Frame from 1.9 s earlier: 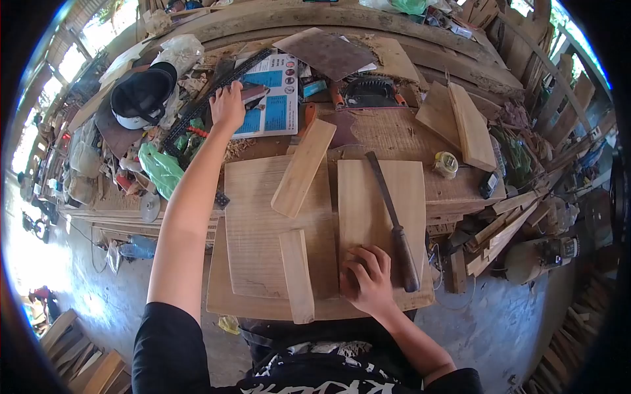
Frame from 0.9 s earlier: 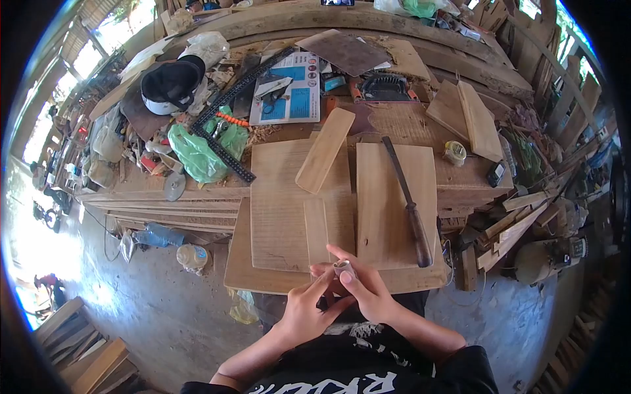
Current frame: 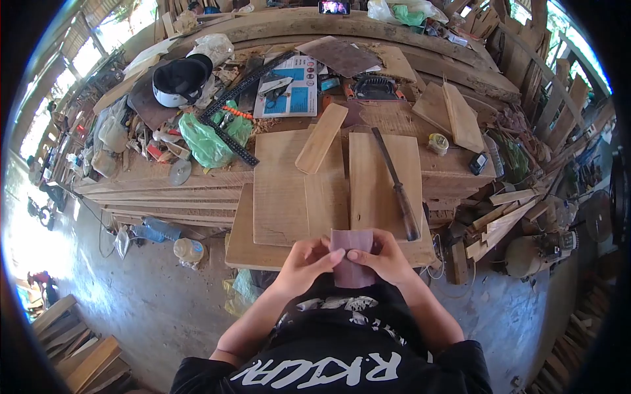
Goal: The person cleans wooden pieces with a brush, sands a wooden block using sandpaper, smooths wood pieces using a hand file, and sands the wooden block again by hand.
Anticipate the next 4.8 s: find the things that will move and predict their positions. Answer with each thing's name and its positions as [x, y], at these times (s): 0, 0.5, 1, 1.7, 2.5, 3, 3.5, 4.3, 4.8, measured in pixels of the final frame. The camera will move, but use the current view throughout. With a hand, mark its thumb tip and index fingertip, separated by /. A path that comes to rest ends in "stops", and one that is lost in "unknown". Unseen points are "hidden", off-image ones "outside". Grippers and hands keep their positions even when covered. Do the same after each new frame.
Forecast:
purple-brown sandpaper piece: [352, 258] [309, 224] [335, 231] [323, 206] [317, 204] [311, 180] [315, 190] [319, 212] [303, 189]
narrow light wooden slat: [317, 216] [317, 216] [317, 216] [317, 216] [322, 236] [325, 228] [327, 221] [320, 207] [301, 187]
left hand: [342, 252]/[339, 253] [303, 213]/[296, 221] [318, 223]/[331, 218] [307, 191]/[304, 194] [305, 194]/[298, 181] [306, 208]/[297, 188] [348, 256]/[319, 207] [344, 255]/[310, 212] [339, 246]/[306, 210]
right hand: [349, 253]/[346, 241] [367, 208]/[366, 209] [348, 211]/[331, 217] [339, 208]/[347, 205] [329, 212]/[330, 188] [305, 191]/[317, 158] [311, 204]/[321, 167] [312, 222]/[334, 198] [299, 200]/[320, 197]

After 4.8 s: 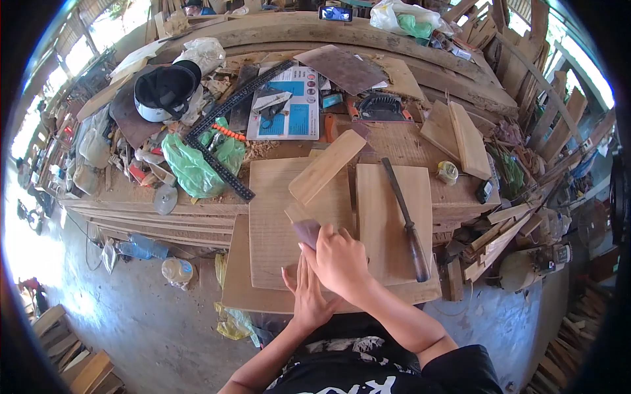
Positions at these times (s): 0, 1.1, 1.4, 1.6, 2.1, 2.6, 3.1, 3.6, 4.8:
purple-brown sandpaper piece: [309, 234] [305, 221] [318, 261] [306, 225] [318, 262] [311, 236] [316, 261] [302, 227] [313, 251]
narrow light wooden slat: [304, 227] [324, 280] [316, 247] [324, 286] [315, 244] [328, 296] [312, 241] [327, 291] [309, 232]
left hand: [346, 291]/[311, 254] [347, 303]/[313, 258] [348, 299]/[322, 259] [349, 301]/[310, 256] [345, 297]/[321, 258] [349, 299]/[320, 259] [341, 292]/[325, 261] [343, 294]/[315, 256] [342, 294]/[319, 259]
right hand: [305, 247]/[328, 243] [294, 233]/[321, 237] [305, 271]/[333, 273] [294, 236]/[321, 241] [306, 272]/[334, 275] [301, 251]/[328, 254] [305, 272]/[334, 273] [293, 238]/[319, 242] [304, 261]/[330, 263]

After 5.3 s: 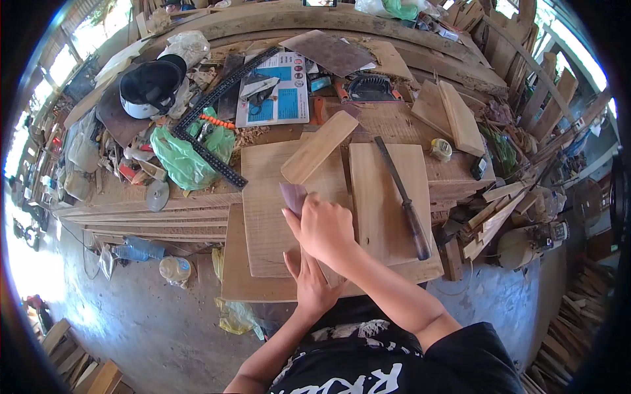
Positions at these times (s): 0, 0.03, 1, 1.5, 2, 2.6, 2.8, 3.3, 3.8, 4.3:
purple-brown sandpaper piece: [294, 199] [297, 205] [299, 212] [308, 229] [306, 223] [301, 217] [311, 236] [307, 227] [293, 201] [306, 226]
narrow light wooden slat: [327, 270] [328, 273] [329, 279] [302, 209] [300, 205] [303, 211] [304, 213] [300, 206] [326, 273] [299, 205]
right hand: [286, 212]/[313, 215] [289, 218]/[316, 220] [293, 225]/[319, 223] [301, 241]/[327, 240] [299, 238]/[325, 236] [295, 232]/[322, 230] [304, 247]/[330, 245] [300, 241]/[327, 238] [287, 215]/[314, 215] [298, 240]/[326, 238]

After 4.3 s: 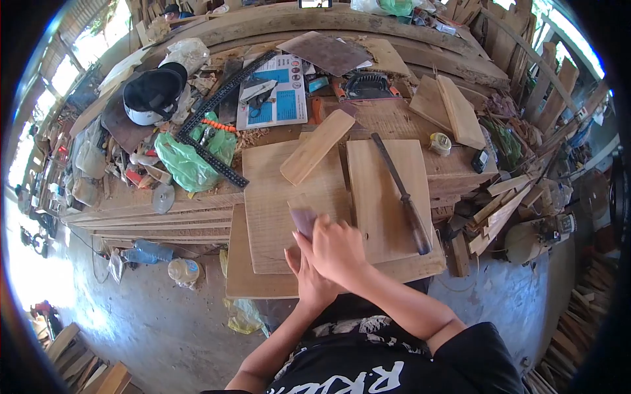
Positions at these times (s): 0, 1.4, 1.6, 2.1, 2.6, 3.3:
purple-brown sandpaper piece: [304, 223] [314, 245] [299, 213] [312, 238] [307, 229] [297, 211]
narrow light wooden slat: [299, 203] [303, 216] [329, 274] [303, 214] [300, 207] [327, 274]
right hand: [296, 236]/[324, 234] [308, 258]/[335, 252] [293, 226]/[320, 224] [307, 251]/[333, 248] [300, 243]/[326, 236] [291, 228]/[316, 222]

